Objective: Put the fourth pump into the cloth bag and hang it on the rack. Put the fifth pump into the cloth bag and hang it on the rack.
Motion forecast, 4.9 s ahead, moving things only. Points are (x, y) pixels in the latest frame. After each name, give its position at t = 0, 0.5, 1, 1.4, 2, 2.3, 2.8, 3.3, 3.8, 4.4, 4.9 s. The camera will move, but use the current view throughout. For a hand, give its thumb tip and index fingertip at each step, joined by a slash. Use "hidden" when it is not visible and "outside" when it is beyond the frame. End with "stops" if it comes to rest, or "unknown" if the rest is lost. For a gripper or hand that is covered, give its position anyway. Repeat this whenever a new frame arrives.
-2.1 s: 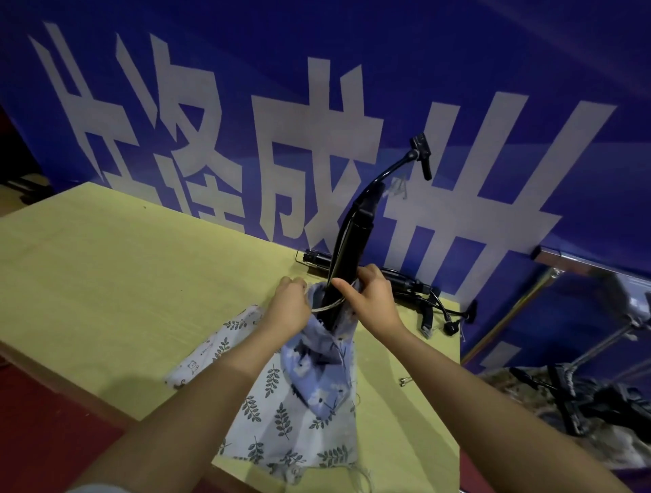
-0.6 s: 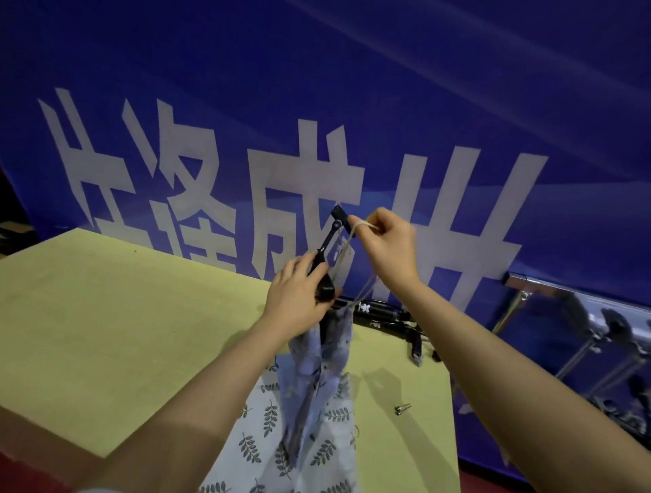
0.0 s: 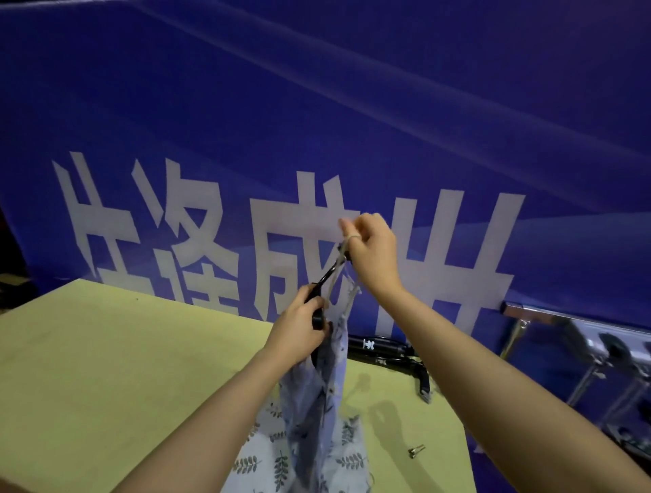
blue floral drawstring bag: (313, 401) (312, 401) (426, 433) outside outside outside outside outside outside outside outside
black hand pump: (319, 330) (322, 339) (422, 361) (541, 431) outside outside outside outside outside outside outside
left hand: (327, 319)/(326, 305) (329, 324)/(331, 309) (426, 344)/(436, 330) outside/(593, 428) outside/(633, 469) outside/(618, 459) outside/(650, 435) outside outside outside outside
right hand: (338, 218)/(347, 235) (347, 197)/(355, 222) (486, 178)/(493, 221) (612, 297)/(603, 340) outside outside outside outside outside outside outside

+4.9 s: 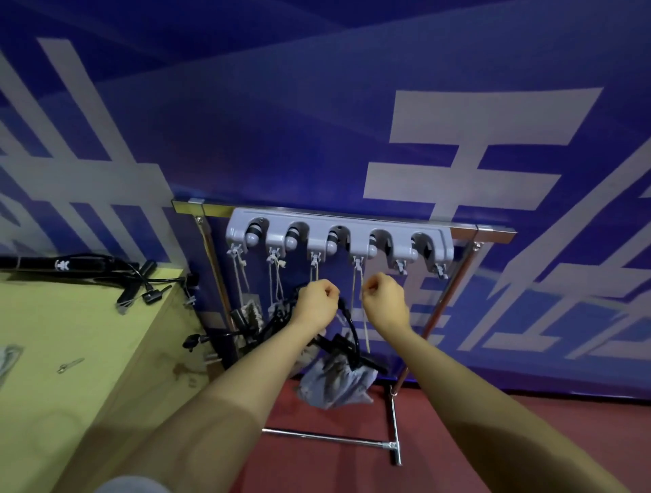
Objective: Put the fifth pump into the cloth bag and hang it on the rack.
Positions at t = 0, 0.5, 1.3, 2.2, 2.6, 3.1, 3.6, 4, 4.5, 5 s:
white leaf-print drawstring bag: (8, 361) (8, 361) (8, 361) outside outside outside outside outside outside (2, 380)
small metal inflation needle: (70, 364) (70, 364) (70, 364) (70, 364) (70, 364) (70, 364) (69, 370) (38, 354) outside hidden
left hand: (332, 291)/(341, 296) (205, 319)/(212, 327) outside outside outside outside outside outside outside outside
right hand: (370, 287)/(364, 293) (245, 315)/(243, 321) outside outside outside (54, 338)/(50, 333) (78, 365)/(74, 364) (42, 353)/(46, 354) outside (26, 278)/(37, 255)

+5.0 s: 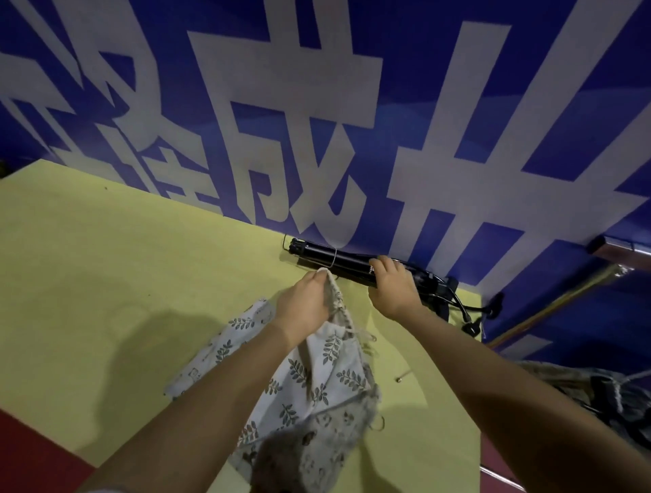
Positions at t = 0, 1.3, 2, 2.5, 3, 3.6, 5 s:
white leaf-print drawstring bag: (300, 366) (286, 381) (259, 413) (255, 411) (271, 406) (282, 413) (269, 414)
black hand pump with white logo: (361, 266) (393, 274) (372, 355) (391, 318) (357, 268) (316, 275) (308, 263)
left hand: (319, 300)/(325, 271) (324, 346)/(324, 274) (286, 363)/(304, 285) (354, 365)/(347, 315) (338, 328)/(322, 304) (328, 311)/(303, 294) (304, 295)/(300, 248)
right hand: (371, 284)/(372, 256) (396, 300)/(411, 278) (384, 382)/(381, 356) (383, 323)/(367, 308) (356, 331)/(364, 307) (346, 320)/(346, 330) (353, 288)/(339, 263)

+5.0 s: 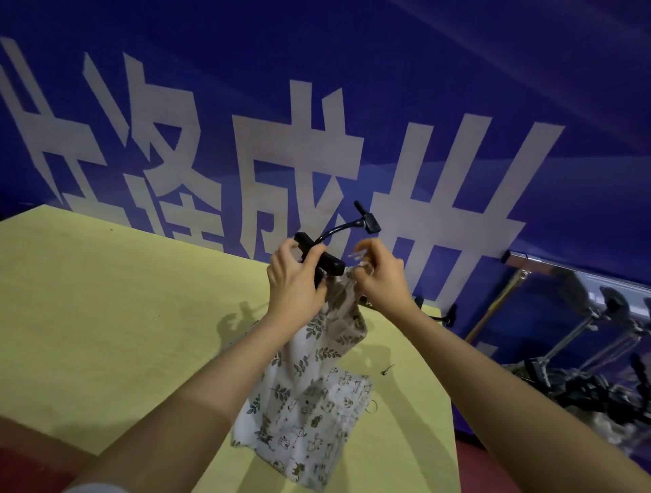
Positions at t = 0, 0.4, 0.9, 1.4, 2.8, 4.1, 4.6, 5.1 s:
white leaf-print drawstring bag: (310, 346) (309, 346) (317, 338) (446, 334) (573, 492) outside outside outside
black hand pump with white logo: (319, 264) (335, 279) (345, 261) (444, 279) (602, 449) (617, 476) outside outside
left hand: (322, 280)/(319, 247) (353, 281)/(334, 261) (345, 263)/(346, 244) (480, 265)/(453, 237) outside/(619, 350) outside/(638, 390) outside outside
right hand: (358, 269)/(349, 250) (371, 209)/(370, 208) (383, 174)/(390, 201) (530, 142)/(565, 195) outside outside outside outside

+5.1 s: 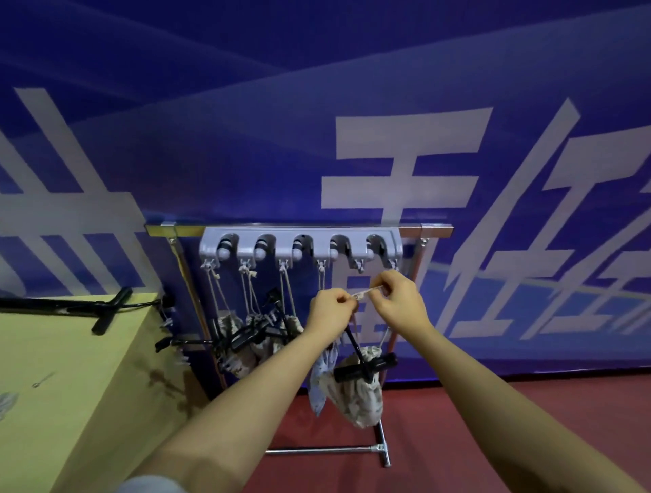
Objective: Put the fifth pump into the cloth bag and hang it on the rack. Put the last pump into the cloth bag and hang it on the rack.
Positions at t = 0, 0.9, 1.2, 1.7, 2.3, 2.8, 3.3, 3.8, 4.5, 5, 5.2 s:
white leaf-print drawstring bag: (358, 394) (341, 358) (341, 357) (341, 357) (341, 357) hidden hidden hidden hidden hidden hidden
black hand pump with white logo: (364, 369) (349, 334) (347, 339) (347, 339) (347, 339) hidden hidden hidden hidden hidden hidden
white animal-print drawstring bag: (6, 405) (6, 405) (6, 405) (6, 405) (6, 405) outside outside outside outside outside outside
small metal inflation needle: (43, 380) (43, 380) (43, 380) (43, 380) (43, 380) (41, 380) (40, 380) (39, 381) outside hidden hidden
left hand: (354, 300)/(358, 311) (342, 288)/(345, 286) (310, 312)/(314, 313) (182, 352)/(189, 353) outside outside outside outside outside outside outside
right hand: (373, 288)/(375, 293) (368, 284)/(366, 283) (343, 311)/(340, 312) (225, 344)/(223, 345) (37, 377)/(33, 379) outside outside (44, 370)/(31, 362) outside outside outside

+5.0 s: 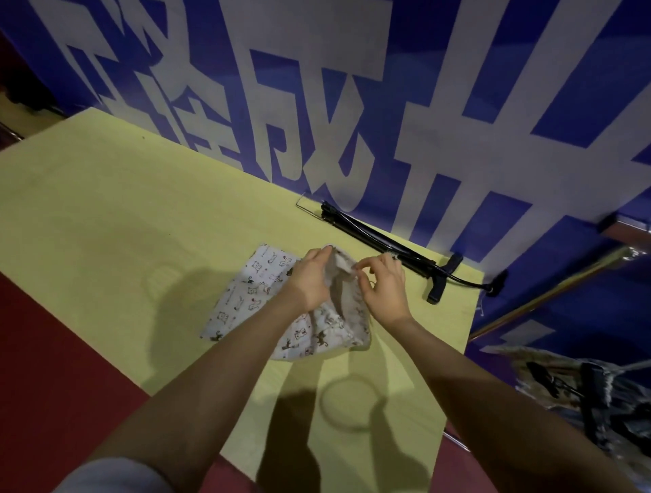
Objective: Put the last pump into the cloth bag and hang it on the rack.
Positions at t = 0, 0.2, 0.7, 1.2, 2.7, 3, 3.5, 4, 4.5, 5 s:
white animal-print drawstring bag: (285, 305) (287, 297) (292, 298) (293, 296) (287, 282) (284, 268) (281, 280) (286, 289) (295, 283) (300, 274)
black hand pump with wire footrest: (378, 242) (378, 242) (378, 253) (393, 248) (387, 227) (384, 214) (350, 186) (330, 190) (336, 210) (318, 216)
left hand: (320, 282)/(329, 241) (317, 265)/(326, 228) (317, 257)/(324, 229) (320, 258)/(332, 231) (334, 243)/(328, 230) (329, 240)/(321, 228) (314, 235)/(307, 227) (303, 248)/(296, 234) (287, 259)/(302, 217) (283, 203)/(278, 173)
right hand: (359, 270)/(356, 266) (365, 252)/(364, 242) (374, 258)/(384, 243) (390, 258)/(398, 242) (373, 236)/(359, 209) (349, 252)/(360, 252) (331, 251)/(335, 251) (342, 248)/(341, 251) (334, 204)/(343, 189) (310, 224)/(329, 207)

